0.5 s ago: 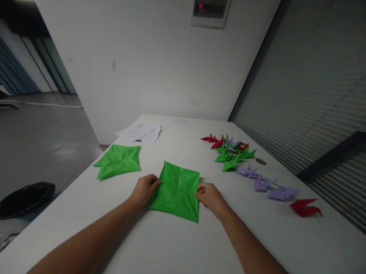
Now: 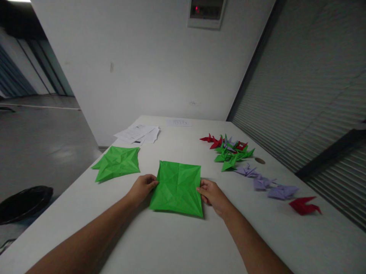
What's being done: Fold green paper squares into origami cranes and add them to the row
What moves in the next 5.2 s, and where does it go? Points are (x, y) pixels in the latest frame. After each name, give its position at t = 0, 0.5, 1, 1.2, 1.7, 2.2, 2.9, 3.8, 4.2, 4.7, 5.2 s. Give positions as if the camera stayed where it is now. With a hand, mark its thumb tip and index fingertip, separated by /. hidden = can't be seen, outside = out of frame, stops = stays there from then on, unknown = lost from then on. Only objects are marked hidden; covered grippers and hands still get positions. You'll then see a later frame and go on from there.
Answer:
green creased paper square: (178, 187) (178, 187) (178, 187) (179, 186) (179, 193) (180, 196) (179, 198) (178, 193) stops
left hand: (161, 182)/(158, 185) (161, 182)/(157, 185) (161, 182)/(157, 184) (161, 182)/(158, 184) (160, 183)/(160, 184) (157, 184)/(159, 184) (160, 189)/(159, 190) (178, 219)/(183, 198) (170, 208)/(170, 187) (166, 201)/(168, 184) (164, 201)/(163, 181)
right hand: (195, 188)/(198, 190) (195, 187)/(199, 189) (196, 186)/(198, 189) (196, 186)/(199, 189) (198, 188)/(198, 189) (201, 188)/(195, 187) (197, 190)/(194, 191) (178, 208)/(177, 187) (179, 209)/(182, 186) (185, 205)/(189, 184) (188, 205)/(194, 183)

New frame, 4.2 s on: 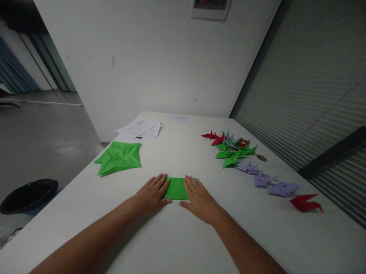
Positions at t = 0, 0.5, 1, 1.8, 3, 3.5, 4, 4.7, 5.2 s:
green creased paper square: (178, 189) (179, 188) (179, 187) (181, 187) (187, 186) (185, 184) (186, 178) (183, 180) (182, 183)
left hand: (171, 202)/(170, 182) (166, 195)/(168, 178) (164, 195)/(163, 176) (165, 194)/(162, 176) (177, 197)/(180, 181) (172, 183)/(177, 177) (171, 176)/(174, 181) (170, 178)/(171, 173) (166, 178)/(163, 179)
right hand: (179, 203)/(183, 181) (185, 199)/(190, 179) (188, 200)/(195, 178) (192, 198)/(197, 178) (196, 193)/(199, 173) (194, 188)/(201, 170) (198, 177)/(203, 174) (193, 181)/(193, 181) (197, 181)/(197, 182)

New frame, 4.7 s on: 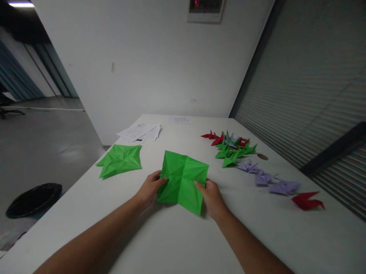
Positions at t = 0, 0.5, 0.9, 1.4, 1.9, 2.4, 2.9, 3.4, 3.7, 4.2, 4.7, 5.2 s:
green creased paper square: (182, 180) (182, 183) (181, 185) (180, 183) (180, 183) (180, 183) (180, 183) (180, 184) (180, 189) (180, 193) (180, 195) (183, 195)
left hand: (169, 179)/(170, 174) (166, 179)/(163, 180) (165, 182)/(160, 183) (163, 180)/(159, 181) (163, 179)/(159, 181) (163, 179)/(159, 181) (162, 179)/(160, 179) (162, 179)/(160, 179) (161, 180)/(160, 179) (160, 178)/(162, 181) (163, 187)/(162, 183) (175, 207)/(182, 199)
right hand: (193, 181)/(193, 181) (196, 181)/(196, 182) (197, 183)/(201, 188) (197, 182)/(201, 184) (197, 182)/(201, 186) (198, 182)/(200, 184) (199, 182)/(201, 183) (199, 182)/(199, 181) (199, 183)/(199, 182) (199, 181)/(196, 186) (199, 190)/(195, 187) (198, 190)/(194, 189)

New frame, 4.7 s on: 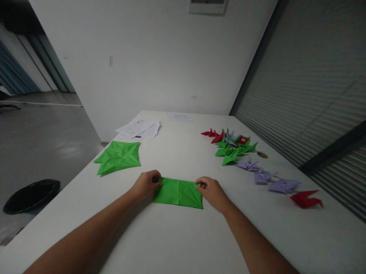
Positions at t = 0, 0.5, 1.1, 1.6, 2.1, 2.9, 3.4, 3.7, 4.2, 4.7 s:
left hand: (161, 184)/(160, 181) (174, 204)/(181, 197) (176, 211)/(180, 200) (176, 212)/(182, 195) (170, 211)/(177, 193) (163, 206)/(170, 184) (159, 190)/(164, 184) (158, 184)/(157, 179) (161, 183)/(162, 178) (160, 182)/(161, 175)
right hand: (198, 187)/(194, 185) (197, 188)/(193, 186) (179, 198)/(173, 183) (181, 202)/(184, 181) (189, 200)/(193, 179) (197, 204)/(187, 182) (197, 185)/(194, 189) (194, 182)/(196, 183) stops

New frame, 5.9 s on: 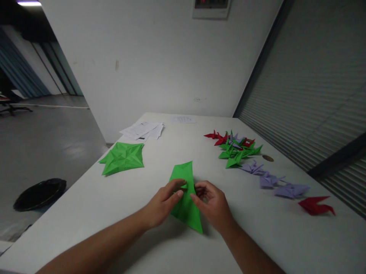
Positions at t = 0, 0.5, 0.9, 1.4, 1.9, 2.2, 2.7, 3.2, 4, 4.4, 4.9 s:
green creased paper square: (187, 195) (185, 189) (182, 180) (181, 180) (183, 186) (185, 187) (187, 191) stops
left hand: (182, 191)/(187, 183) (179, 190)/(181, 184) (169, 178)/(168, 176) (167, 176)/(165, 173) (165, 179)/(163, 171) (178, 206)/(184, 193) (176, 209)/(183, 201) (176, 210)/(182, 200) (175, 206)/(183, 200) stops
right hand: (190, 193)/(192, 189) (180, 223)/(178, 199) (202, 191)/(202, 181) (198, 184)/(197, 178) (195, 189)/(198, 182) (197, 192)/(199, 184) (202, 182)/(206, 179) (203, 180)/(205, 178) (207, 184)/(207, 177) (191, 192)/(187, 178) (186, 196)/(186, 181)

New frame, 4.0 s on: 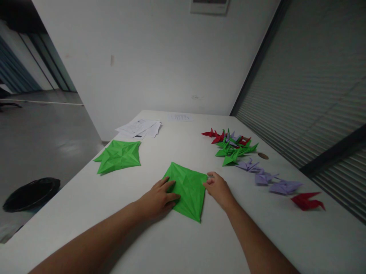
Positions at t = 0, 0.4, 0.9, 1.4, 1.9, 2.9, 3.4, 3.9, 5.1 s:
left hand: (172, 204)/(180, 198) (172, 205)/(181, 197) (172, 205)/(182, 197) (169, 199)/(174, 186) (161, 187)/(164, 178) (162, 186)/(164, 169) (163, 191)/(167, 171) (163, 191)/(167, 182) (165, 198)/(173, 192)
right hand: (204, 182)/(204, 175) (188, 190)/(185, 177) (183, 194)/(183, 179) (193, 188)/(196, 176) (200, 185)/(202, 176) (196, 196)/(196, 173) (195, 200)/(195, 174) (199, 189)/(199, 173) (199, 184)/(205, 182)

